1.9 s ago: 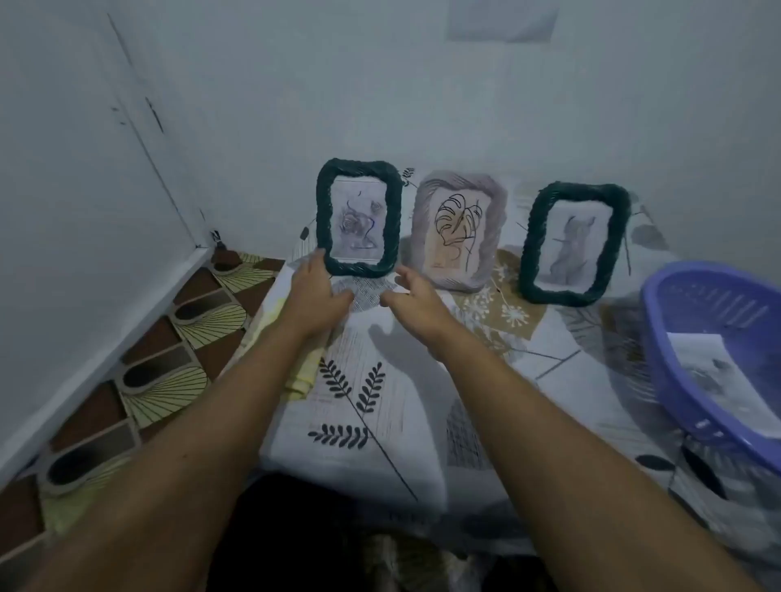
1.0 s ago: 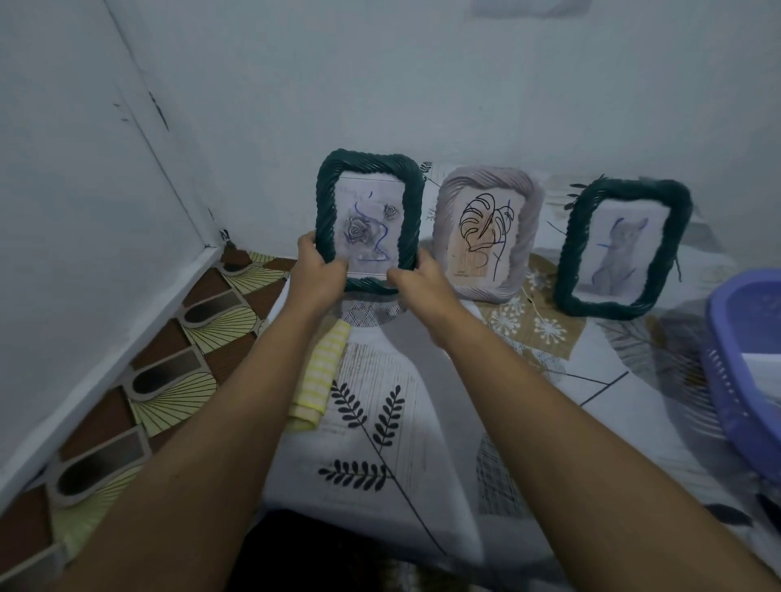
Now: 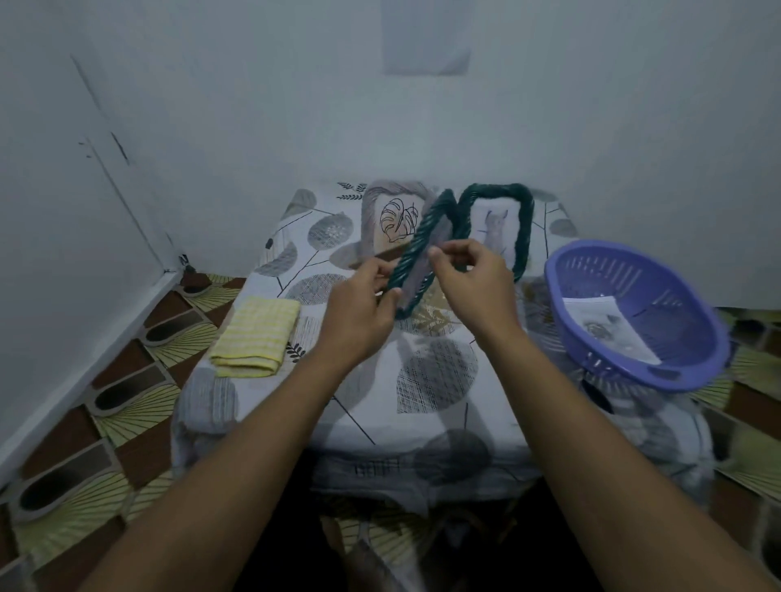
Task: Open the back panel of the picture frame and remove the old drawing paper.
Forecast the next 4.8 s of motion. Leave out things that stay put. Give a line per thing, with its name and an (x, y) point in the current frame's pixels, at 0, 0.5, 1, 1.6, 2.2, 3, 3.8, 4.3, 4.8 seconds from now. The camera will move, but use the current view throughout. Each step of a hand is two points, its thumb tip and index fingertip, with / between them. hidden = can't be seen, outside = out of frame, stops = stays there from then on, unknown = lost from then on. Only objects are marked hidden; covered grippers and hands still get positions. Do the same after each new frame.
green woven picture frame: (422, 254) (446, 268) (431, 296) (432, 295) (430, 346) stops
brown cardboard back panel: hidden (441, 262) (430, 296) (430, 294) (430, 345) (426, 351) stops
left hand: (397, 288)/(393, 273) (434, 311)/(424, 289) (373, 278)/(384, 278) (419, 283)/(411, 294) (424, 350)/(398, 345) (424, 356)/(384, 313) (407, 301)/(405, 308) (411, 315)/(395, 303) (424, 346)/(388, 307)
right hand: (432, 245)/(438, 248) (447, 252)/(451, 265) (476, 276)/(469, 284) (444, 293)/(472, 279) (439, 362)/(466, 333) (434, 355)/(441, 319) stops

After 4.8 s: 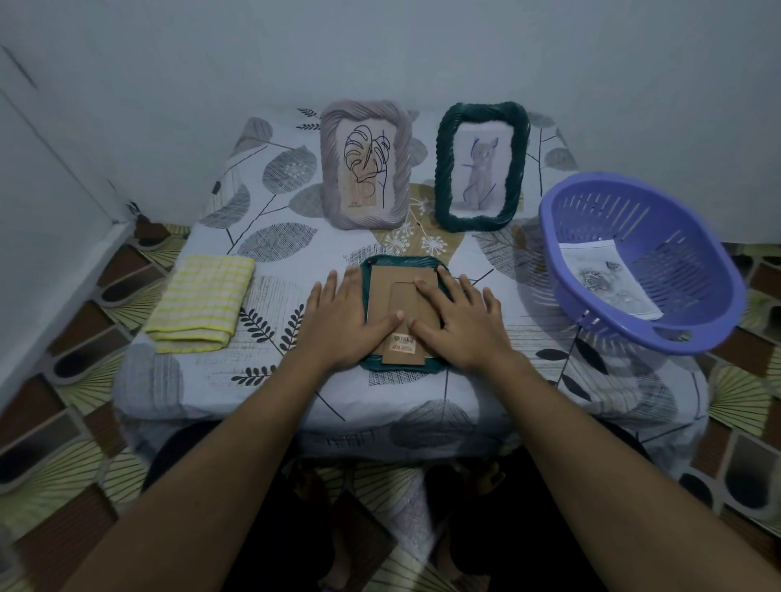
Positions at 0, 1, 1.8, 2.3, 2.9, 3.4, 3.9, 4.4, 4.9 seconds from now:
left hand: (400, 308)/(358, 262) (400, 308)/(361, 263) (402, 308)/(366, 265) (382, 345)/(380, 334) (375, 374)/(366, 348) (381, 378)/(375, 366) (390, 310)/(346, 272) (393, 313)/(350, 276) (394, 313)/(352, 277)
right hand: (411, 317)/(418, 278) (446, 259)/(444, 257) (418, 311)/(417, 280) (418, 314)/(416, 282) (419, 315)/(416, 283) (418, 314)/(417, 284) (417, 314)/(416, 283) (427, 317)/(436, 283) (436, 344)/(459, 322)

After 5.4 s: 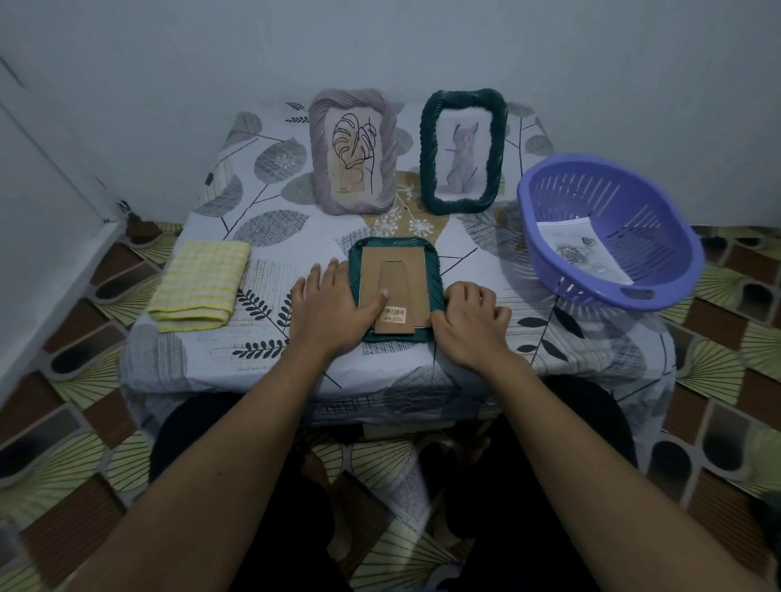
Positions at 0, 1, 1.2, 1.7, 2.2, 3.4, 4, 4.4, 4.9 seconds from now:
green woven picture frame: (395, 289) (401, 289) (416, 288) stops
brown cardboard back panel: (394, 289) (401, 287) (417, 286) (419, 286) (415, 279) (407, 268) (319, 280) stops
drawing paper with purple-gray flower sketch: hidden hidden hidden hidden hidden (443, 269) (423, 283) (422, 286) (422, 256)
left hand: (384, 287)/(345, 259) (395, 286)/(363, 270) (413, 287)/(380, 270) (410, 286)/(382, 271) (398, 274)/(382, 271) (382, 263)/(374, 257) (288, 269)/(286, 267) (323, 281)/(287, 275) (377, 254)/(380, 272)
right hand: (437, 307)/(446, 303) (431, 307)/(435, 279) (450, 301)/(451, 281) (453, 291)/(449, 281) (449, 279)/(446, 270) (436, 282)/(444, 277) (451, 279)/(455, 278) (456, 288)/(450, 280) (460, 264)/(457, 255)

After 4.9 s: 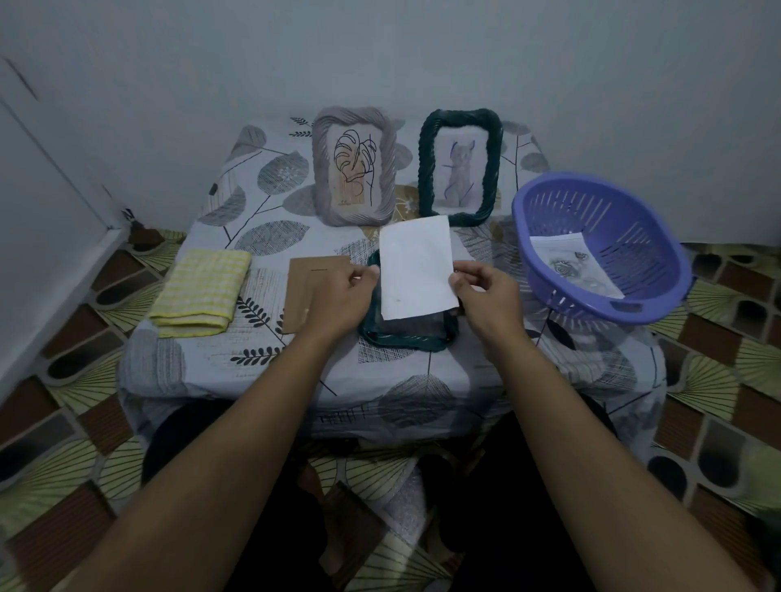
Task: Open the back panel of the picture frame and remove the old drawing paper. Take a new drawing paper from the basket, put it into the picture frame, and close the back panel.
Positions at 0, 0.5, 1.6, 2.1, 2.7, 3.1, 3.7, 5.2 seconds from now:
drawing paper with purple-gray flower sketch: (417, 267) (441, 258) (524, 287) (518, 284) stops
white drawing paper with gray sketch: (572, 266) (572, 266) (572, 266) (572, 266) (576, 249) (576, 248) (575, 247) (413, 292)
left hand: (375, 264)/(377, 282) (407, 259)/(409, 258) (504, 279)/(506, 282) (522, 239)/(519, 255) (526, 249)/(522, 257) (525, 249)/(521, 256) (527, 240)/(516, 253) (389, 290)/(385, 279)
right hand: (455, 276)/(452, 267) (516, 257)/(510, 234) (543, 277)/(529, 270) (573, 267)/(564, 264) (559, 275)/(574, 266) (559, 278)/(576, 269) (557, 238)/(577, 248) (430, 308)/(446, 283)

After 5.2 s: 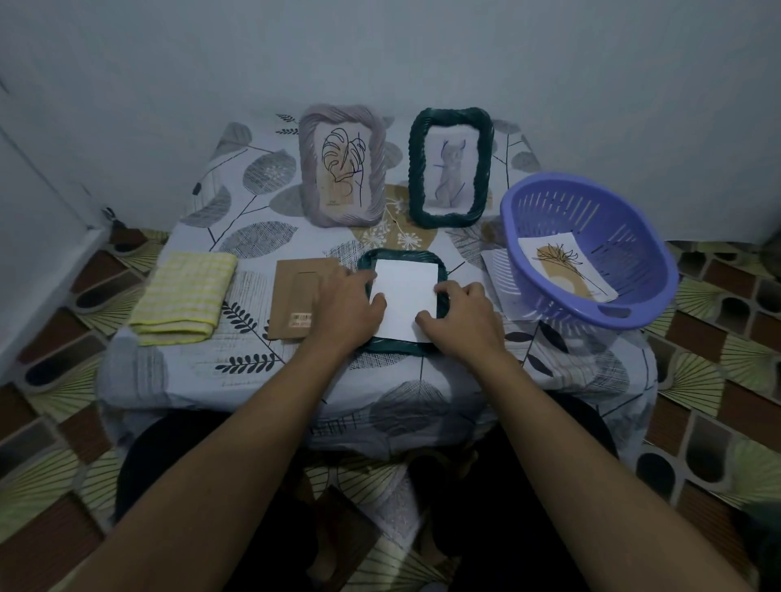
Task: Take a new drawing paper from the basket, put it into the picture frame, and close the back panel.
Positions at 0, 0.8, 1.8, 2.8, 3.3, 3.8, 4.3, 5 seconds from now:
brown cardboard back panel: (303, 298) (303, 298) (306, 285) (404, 285) (402, 294) stops
white drawing paper with gray sketch: (404, 300) (403, 296) (384, 317) (384, 317) hidden hidden hidden hidden
left hand: (380, 294)/(375, 281) (375, 281)/(371, 267) (273, 284)/(274, 270) (380, 282)/(371, 276) (378, 290)/(371, 286) (375, 293)/(369, 293) (375, 295)/(370, 293) (370, 273)/(370, 266)
right hand: (421, 312)/(437, 286) (422, 296)/(439, 271) (332, 311)/(334, 311) (435, 300)/(437, 293) (436, 308)/(438, 302) (437, 308)/(436, 302) (434, 307)/(434, 300) (431, 291)/(432, 274)

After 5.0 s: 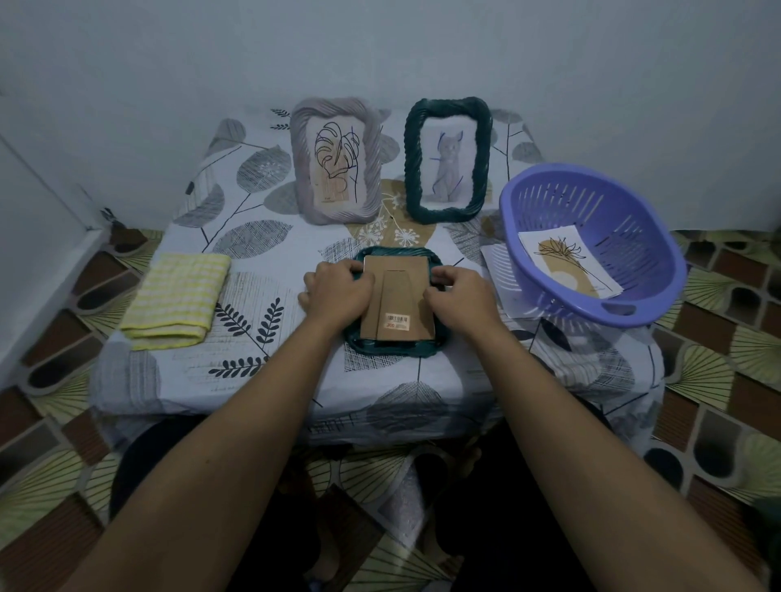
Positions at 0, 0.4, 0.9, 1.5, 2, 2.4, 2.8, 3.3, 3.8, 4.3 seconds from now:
left hand: (366, 272)/(366, 265) (369, 274)/(365, 263) (373, 316)/(361, 287) (376, 322)/(359, 321) (375, 319)/(367, 299) (372, 284)/(366, 288) (369, 262)/(367, 262) (365, 254)/(362, 260) (373, 251)/(366, 249) (376, 254)/(370, 253)
right hand: (429, 290)/(429, 272) (433, 298)/(430, 272) (429, 326)/(433, 299) (437, 325)/(433, 307) (410, 296)/(414, 267) (402, 294)/(405, 265) (402, 293)/(404, 264) (401, 296)/(403, 267) (402, 295)/(410, 265) (401, 296)/(411, 264)

